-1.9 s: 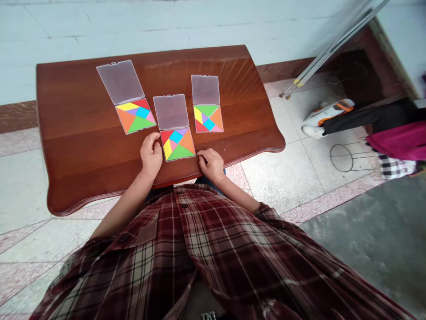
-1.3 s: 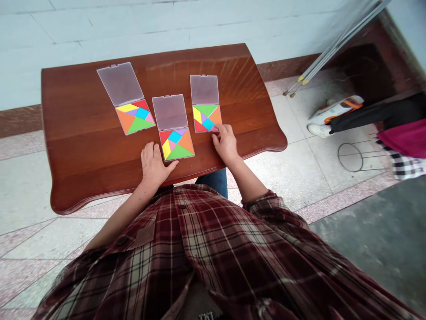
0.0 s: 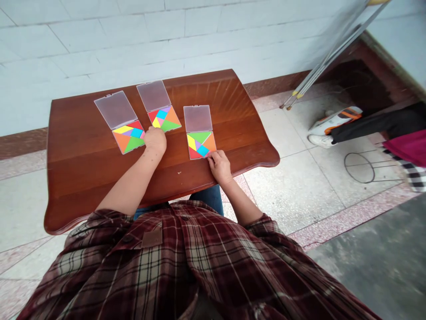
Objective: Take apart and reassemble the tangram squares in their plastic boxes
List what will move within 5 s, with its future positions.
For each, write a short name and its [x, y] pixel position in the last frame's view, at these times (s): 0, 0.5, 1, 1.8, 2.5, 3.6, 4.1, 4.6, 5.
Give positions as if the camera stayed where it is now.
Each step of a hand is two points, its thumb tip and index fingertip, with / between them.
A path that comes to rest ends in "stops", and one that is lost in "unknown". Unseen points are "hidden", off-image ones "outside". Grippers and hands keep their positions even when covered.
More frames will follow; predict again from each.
clear plastic tangram box: [164, 116] [162, 110] [160, 104] stops
clear plastic tangram box: [200, 132] [194, 137] [182, 147] [179, 149] [169, 147] stops
right hand: [210, 158]/[207, 159] [206, 162]/[203, 164] [198, 170]/[195, 171] [196, 171]/[193, 173] [185, 172]/[182, 173] [176, 164]/[175, 154] [178, 164]/[177, 152] [176, 154]/[177, 153] [177, 152]/[176, 152]

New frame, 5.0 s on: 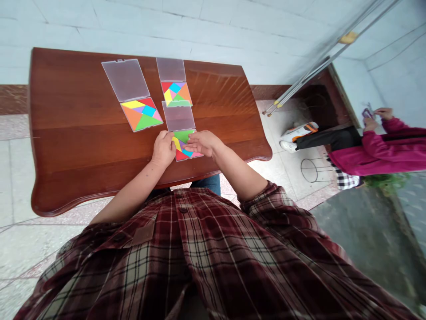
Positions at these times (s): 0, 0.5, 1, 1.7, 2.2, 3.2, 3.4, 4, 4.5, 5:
clear plastic tangram box: [182, 131] [180, 129] [177, 126] [177, 125] [176, 125] [172, 124] [171, 123] [172, 124] [176, 130] [177, 135]
left hand: [171, 144]/[176, 137] [173, 144]/[177, 137] [172, 146]/[178, 138] [172, 145]/[177, 139] [172, 146]/[177, 140] [172, 145]/[177, 141] [173, 145]/[177, 141] [186, 155]/[184, 150] [180, 162]/[179, 164] [175, 168]/[175, 169]
right hand: [188, 137]/[188, 136] [192, 137]/[192, 135] [191, 134]/[192, 132] [188, 130]/[188, 126] [188, 124]/[187, 118] [179, 123]/[180, 123] [180, 125]/[179, 124] [186, 133]/[181, 133] [187, 137]/[184, 140] [182, 145]/[181, 146]

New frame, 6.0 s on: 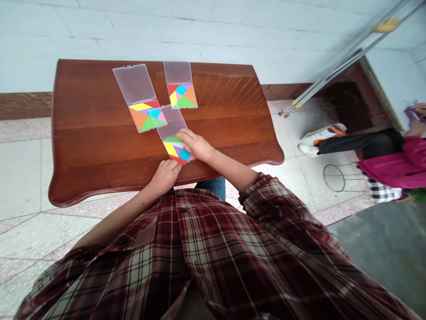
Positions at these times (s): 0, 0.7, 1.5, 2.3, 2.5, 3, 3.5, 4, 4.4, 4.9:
clear plastic tangram box: [175, 135] [178, 137] [188, 136] stops
large green triangle: [174, 140] [200, 128] [214, 136] stops
small purple triangle: [178, 150] [178, 150] [186, 148] [218, 133] [217, 131] [217, 135] stops
yellow parallelogram: [170, 149] [170, 149] [170, 149] [170, 149] [170, 149] [179, 146] [213, 131] [224, 138] stops
medium red triangle: [177, 160] [177, 160] [177, 160] [177, 160] [177, 160] [177, 160] [177, 160] [177, 160] [183, 158] [186, 161]
right hand: [183, 143]/[175, 137] [205, 128]/[202, 126] [183, 152]/[183, 144] [216, 137]/[218, 137] [210, 134]/[210, 131] [179, 146]/[179, 141] [213, 131]/[214, 130] [229, 134]/[227, 135] [183, 156]/[178, 151] [181, 155]/[182, 155]

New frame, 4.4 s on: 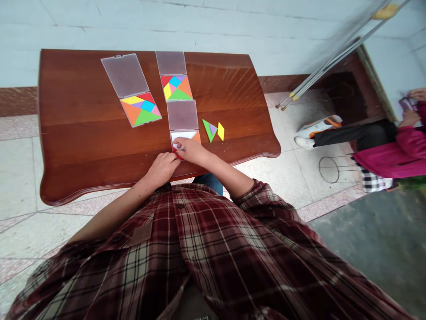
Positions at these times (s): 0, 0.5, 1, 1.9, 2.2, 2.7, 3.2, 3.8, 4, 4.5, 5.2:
medium red triangle: [177, 153] [180, 156] [220, 145] stops
small blue square: [187, 152] [187, 152] [187, 152] [184, 152] [185, 151] [184, 158] [185, 157] [207, 135] stops
large orange triangle: [197, 138] [197, 138] [197, 138] [197, 138] [197, 138] [197, 138] [197, 138] [197, 138] [197, 138] [195, 141] [218, 130]
left hand: [176, 162]/[178, 163] [176, 162]/[177, 163] [175, 162]/[173, 166] [176, 162]/[175, 165] [175, 162]/[174, 165] [174, 168]/[172, 170] [179, 167]/[173, 168] stops
right hand: [178, 151]/[173, 146] [177, 150]/[178, 150] [221, 139]/[224, 141] [188, 155]/[181, 147] [187, 155]/[179, 148] [190, 160]/[179, 156] [189, 158]/[184, 158] [209, 135]/[208, 131] [209, 136]/[207, 128] [189, 147]/[193, 138] [221, 132]/[219, 125]

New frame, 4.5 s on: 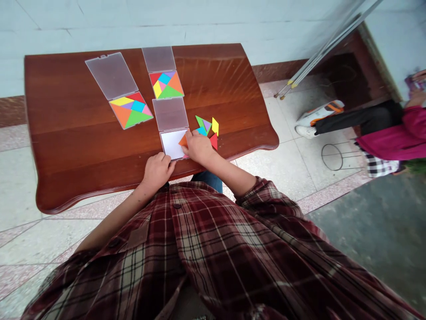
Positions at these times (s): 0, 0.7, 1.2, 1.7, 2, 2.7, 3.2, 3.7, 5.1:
medium red triangle: [214, 141] [214, 141] [214, 141] [214, 141] [214, 141] [214, 141] [214, 141] [214, 135] [193, 146]
large orange triangle: [184, 140] [211, 126] [215, 123] stops
small pink triangle: [188, 155] [188, 155] [188, 152] [179, 156] [180, 155] [217, 136] [226, 134] hidden [225, 137]
right hand: [184, 146]/[188, 136] [216, 128]/[213, 120] [189, 155]/[183, 148] [184, 158]/[179, 151] [182, 158]/[178, 154] [216, 136]/[217, 136] [221, 136]/[222, 132] [212, 142]/[219, 131] [193, 153]/[188, 147]

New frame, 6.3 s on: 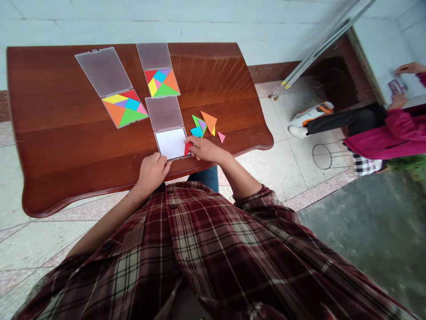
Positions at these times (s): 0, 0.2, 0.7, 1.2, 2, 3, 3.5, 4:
medium red triangle: [188, 148] [186, 149] [186, 150] [184, 151] [186, 152] [183, 155] stops
large orange triangle: [210, 121] [210, 121] [210, 121] [210, 121] [210, 121] [209, 116] [163, 133] [166, 135]
right hand: [191, 149]/[184, 146] [189, 151]/[182, 146] [194, 148]/[185, 145] [192, 148]/[186, 149] [191, 144]/[184, 148] [210, 115]/[215, 113] [174, 132]/[172, 135] [174, 142]/[171, 141]

